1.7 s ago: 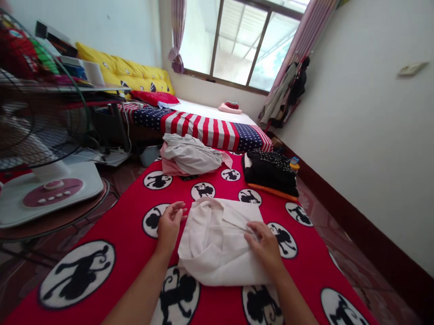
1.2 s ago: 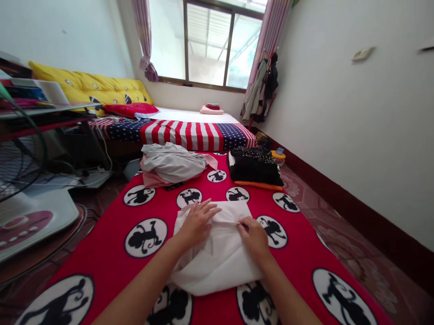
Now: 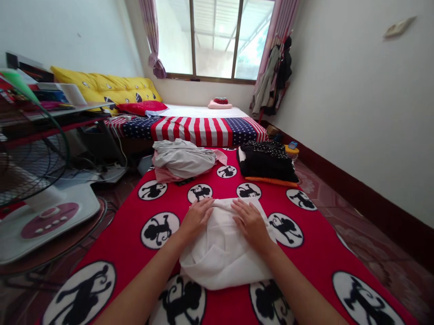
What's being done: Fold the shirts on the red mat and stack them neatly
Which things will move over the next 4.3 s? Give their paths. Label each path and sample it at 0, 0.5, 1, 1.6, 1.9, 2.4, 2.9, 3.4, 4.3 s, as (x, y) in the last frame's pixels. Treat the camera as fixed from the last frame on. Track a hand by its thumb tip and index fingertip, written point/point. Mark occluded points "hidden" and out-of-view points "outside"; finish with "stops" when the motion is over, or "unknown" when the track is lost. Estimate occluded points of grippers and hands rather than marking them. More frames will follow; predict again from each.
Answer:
white shirt: (224, 244) (225, 244) (225, 243) (228, 242) (228, 241) (228, 242) (232, 241) stops
left hand: (211, 209)/(216, 200) (214, 206)/(211, 205) (214, 200)/(213, 194) (192, 206)/(189, 205) (186, 228)/(188, 231) (188, 237)/(192, 242) (195, 244)/(193, 239) (193, 239)/(193, 236) (214, 265)/(221, 235)
right hand: (237, 217)/(232, 207) (235, 218)/(237, 204) (235, 217)/(236, 204) (238, 216)/(237, 206) (238, 216)/(238, 206) (239, 221)/(232, 213) (219, 258)/(212, 245) (219, 258)/(220, 260) (220, 253)/(215, 259)

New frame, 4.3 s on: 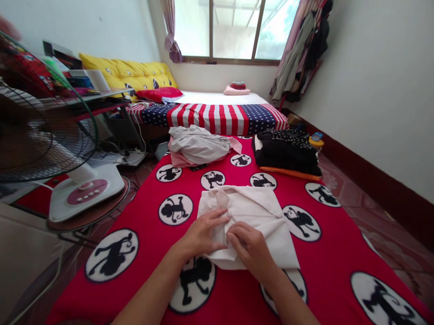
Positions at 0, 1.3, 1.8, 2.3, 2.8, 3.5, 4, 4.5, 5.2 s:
left hand: (225, 245)/(232, 219) (229, 212)/(240, 202) (226, 210)/(223, 193) (231, 209)/(229, 194) (239, 213)/(234, 196) (241, 215)/(240, 199) (242, 214)/(239, 198) (235, 207)/(237, 200) (214, 266)/(212, 252)
right hand: (231, 234)/(226, 240) (236, 202)/(233, 204) (232, 190)/(230, 193) (231, 194)/(230, 196) (246, 213)/(243, 212) stops

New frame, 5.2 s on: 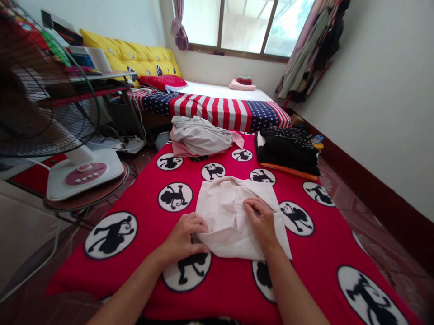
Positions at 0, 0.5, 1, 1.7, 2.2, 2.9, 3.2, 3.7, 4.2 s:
left hand: (211, 252)/(209, 240) (196, 227)/(204, 232) (195, 231)/(205, 235) (202, 216)/(201, 208) (200, 212)/(200, 211) (231, 243)/(230, 238) (228, 242)/(228, 241) (212, 222)/(210, 219) (203, 217)/(200, 202)
right hand: (247, 205)/(244, 205) (239, 230)/(234, 237) (232, 241)/(223, 225) (244, 230)/(250, 243) (236, 264)/(230, 262) (281, 233)/(276, 222) (281, 216)/(283, 215) (276, 214)/(285, 207) (268, 208)/(270, 209)

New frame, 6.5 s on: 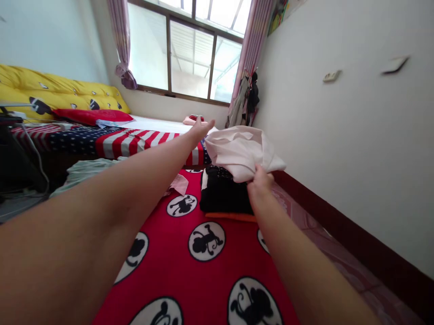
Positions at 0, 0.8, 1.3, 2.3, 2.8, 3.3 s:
white shirt: (242, 152) (229, 177) (233, 180) stops
pale grey-green shirt: (85, 174) (85, 174) (85, 174) (14, 297) outside outside
left hand: (216, 130)/(205, 129) (211, 201)/(210, 188) (129, 318)/(153, 285) (107, 266)/(138, 243) outside outside
right hand: (253, 166)/(259, 165) (246, 194)/(248, 187) (172, 302)/(172, 282) (176, 319)/(175, 304) outside/(218, 318) outside/(226, 287)

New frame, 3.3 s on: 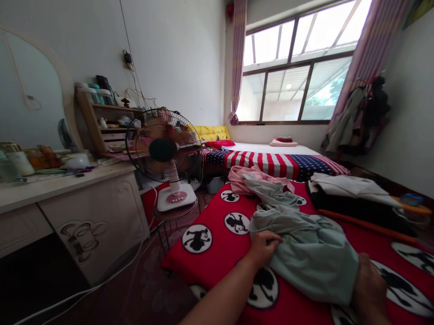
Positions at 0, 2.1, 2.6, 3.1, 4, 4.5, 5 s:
pale grey-green shirt: (305, 244) (345, 252) (311, 232) (328, 243) (371, 273) (369, 290) (328, 263)
left hand: (280, 242)/(287, 241) (261, 227)/(265, 223) (256, 222)/(257, 216) (251, 218)/(252, 215) (280, 250)/(272, 218) (278, 247)/(283, 234) (250, 217)/(248, 213)
right hand: (364, 252)/(351, 250) (301, 228)/(299, 211) (293, 184)/(296, 186) unknown

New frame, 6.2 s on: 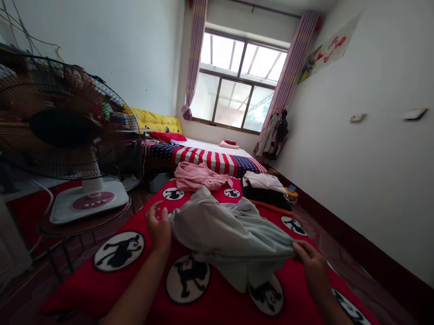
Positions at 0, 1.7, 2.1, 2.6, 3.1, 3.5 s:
pale grey-green shirt: (227, 235) (232, 256) (226, 268) (225, 269) (238, 194) (230, 244)
right hand: (292, 242)/(292, 243) (320, 236)/(326, 241) (272, 239)/(267, 230) (254, 237)/(254, 237) unknown

